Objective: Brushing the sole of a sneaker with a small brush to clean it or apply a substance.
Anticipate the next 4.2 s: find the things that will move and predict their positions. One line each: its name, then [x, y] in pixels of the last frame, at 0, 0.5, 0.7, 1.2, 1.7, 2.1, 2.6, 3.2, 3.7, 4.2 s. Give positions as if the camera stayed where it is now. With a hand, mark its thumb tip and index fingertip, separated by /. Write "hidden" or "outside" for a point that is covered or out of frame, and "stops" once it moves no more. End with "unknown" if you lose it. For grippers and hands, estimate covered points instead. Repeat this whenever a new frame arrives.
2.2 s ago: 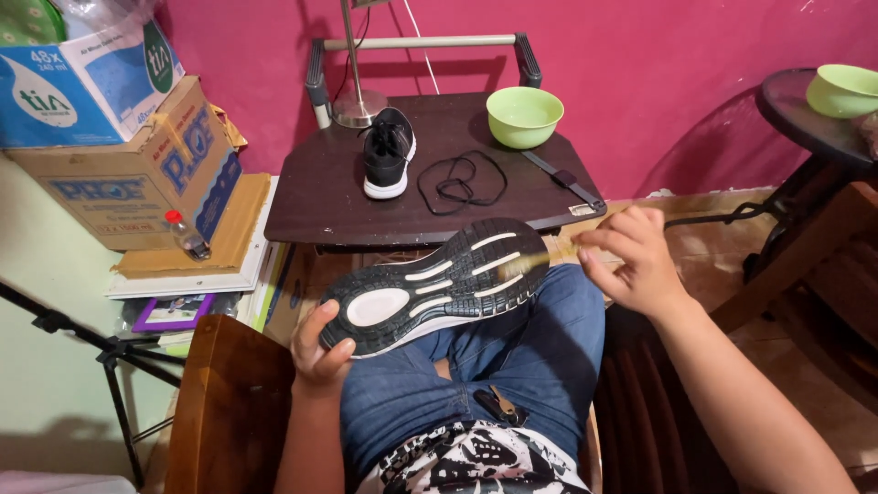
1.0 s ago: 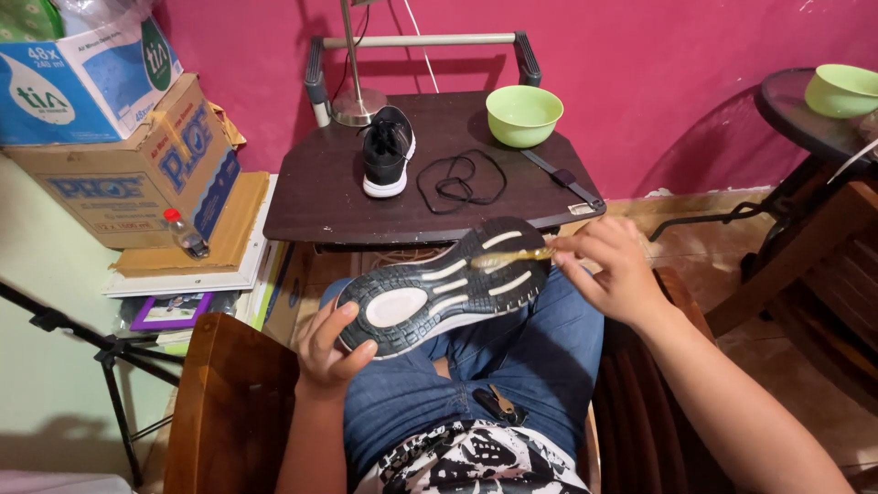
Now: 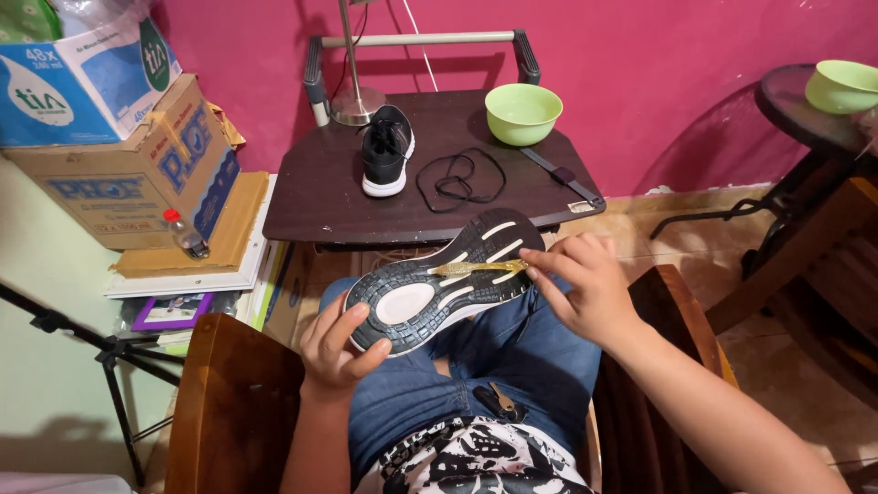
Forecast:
yellow toothbrush: [481, 266] [492, 259] [518, 238] [573, 193] [529, 248] [535, 244] [546, 217] [492, 258] [465, 265] [452, 281]
left hand: [375, 328]/[397, 345] [369, 328]/[394, 343] [368, 343]/[393, 358] [361, 354]/[384, 375] [361, 360]/[389, 382] [358, 359]/[376, 372] [352, 351]/[373, 373] [367, 341]/[394, 356] [395, 321]/[422, 324] [401, 325]/[422, 325]
right hand: [529, 269]/[524, 259] [540, 263]/[534, 251] [561, 247]/[556, 234] [610, 211]/[599, 196] [573, 246]/[570, 233] [575, 241]/[574, 232] [588, 224]/[585, 216] [540, 259]/[536, 250] [514, 278]/[502, 269] [501, 295]/[492, 288]

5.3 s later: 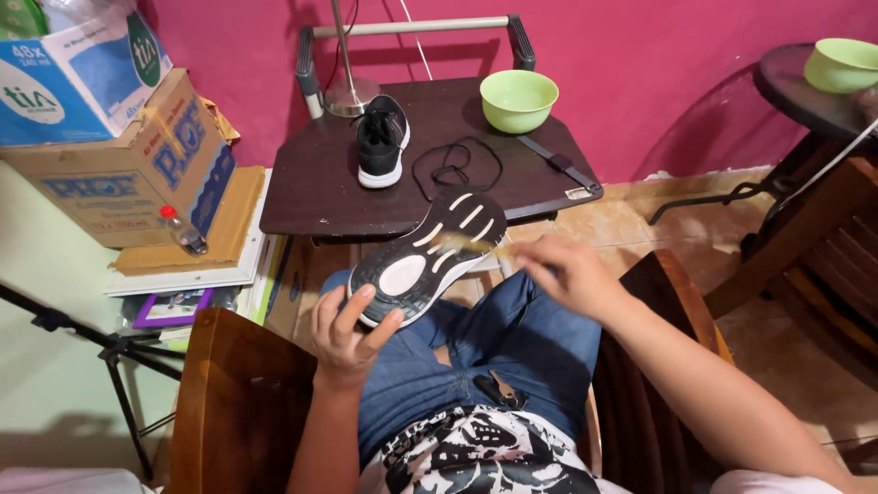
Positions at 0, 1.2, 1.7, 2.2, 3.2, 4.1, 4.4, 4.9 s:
black sneaker without laces: [431, 258] [402, 231] [396, 212] [412, 226] [427, 240] [435, 239] [437, 238] [444, 241]
yellow toothbrush: [479, 247] [540, 195] [546, 188] [533, 197] [526, 208] [446, 294] [456, 272] [437, 314]
left hand: [388, 315]/[407, 313] [376, 299]/[302, 271] [393, 303]/[331, 283] [408, 315]/[328, 292] [402, 368]/[352, 311] [426, 346]/[375, 291] [445, 344]/[393, 292] [436, 328]/[439, 338]
right hand: [521, 263]/[508, 252] [566, 220]/[558, 215] [568, 222]/[558, 214] [557, 235]/[550, 226] [552, 247]/[551, 224] [497, 314]/[479, 300] [500, 303]/[485, 289] [488, 324]/[471, 311]

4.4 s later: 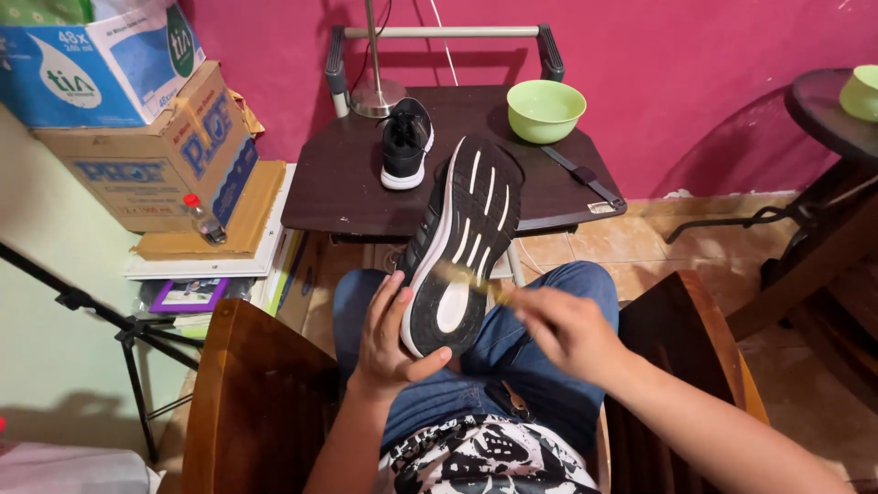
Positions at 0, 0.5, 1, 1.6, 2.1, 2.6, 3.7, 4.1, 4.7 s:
black sneaker without laces: [460, 247] [467, 250] [461, 252] [459, 251] [463, 250] [472, 255] [480, 260] [479, 261] [454, 248]
yellow toothbrush: [476, 281] [455, 323] [467, 300] [479, 275] [453, 311] [497, 258] [521, 226] [534, 224] [505, 267]
left hand: [462, 353]/[414, 299] [454, 337]/[458, 348] [446, 341]/[450, 353] [445, 337]/[445, 344] [443, 337]/[445, 347] [453, 339]/[453, 348] [460, 353]/[456, 358] [463, 351]/[466, 360] [431, 336]/[430, 350]
right hand: [519, 315]/[505, 300] [506, 336]/[490, 322] [520, 321]/[505, 308] [521, 312]/[513, 309] [503, 334]/[492, 324] [536, 296]/[524, 273] [555, 264]/[548, 246] [559, 261]/[552, 240] [541, 287]/[532, 274]

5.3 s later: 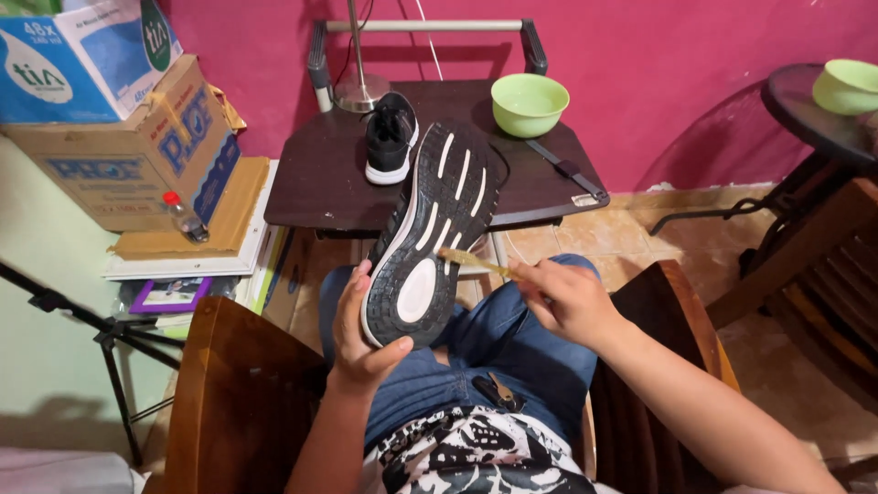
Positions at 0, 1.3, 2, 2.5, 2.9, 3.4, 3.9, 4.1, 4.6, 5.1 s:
black sneaker without laces: [431, 236] [430, 236] [462, 244] [461, 248] [463, 246] [463, 249] [467, 251] [467, 254] [458, 249] [451, 245]
yellow toothbrush: [479, 263] [467, 292] [486, 246] [471, 276] [476, 268] [483, 267] [484, 264] [489, 267] [492, 259] [491, 235]
left hand: [413, 330]/[413, 340] [417, 308]/[411, 328] [440, 316]/[452, 327] [440, 311]/[450, 321] [440, 315]/[444, 324] [446, 315]/[456, 326] [452, 317]/[463, 324] [449, 319]/[460, 323] [448, 313]/[463, 318] [434, 312]/[437, 322]
right hand: [523, 286]/[513, 272] [520, 308]/[508, 303] [521, 286]/[511, 264] [504, 303]/[492, 283] [519, 289]/[507, 276] [522, 284]/[513, 273] [519, 285]/[510, 270] [530, 281]/[520, 272] [531, 278]/[522, 266] [524, 276]/[518, 255]

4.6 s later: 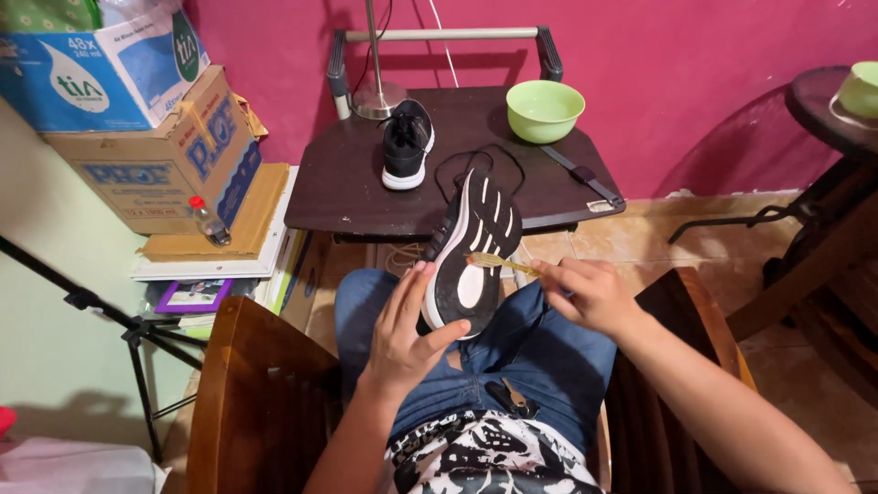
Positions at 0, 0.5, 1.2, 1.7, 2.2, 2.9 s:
yellow toothbrush: [506, 263] [505, 239] [500, 245] [482, 268] [458, 310] [581, 206]
left hand: [462, 315]/[476, 320] [448, 314]/[451, 324] [454, 336]/[458, 347] [456, 329]/[459, 337] [456, 320]/[456, 328] [427, 371]/[376, 292]
right hand: [545, 283]/[536, 271] [538, 280]/[532, 260] [540, 289]/[528, 268] [518, 302]/[508, 283] [510, 326]/[492, 311] [600, 231]/[596, 220]

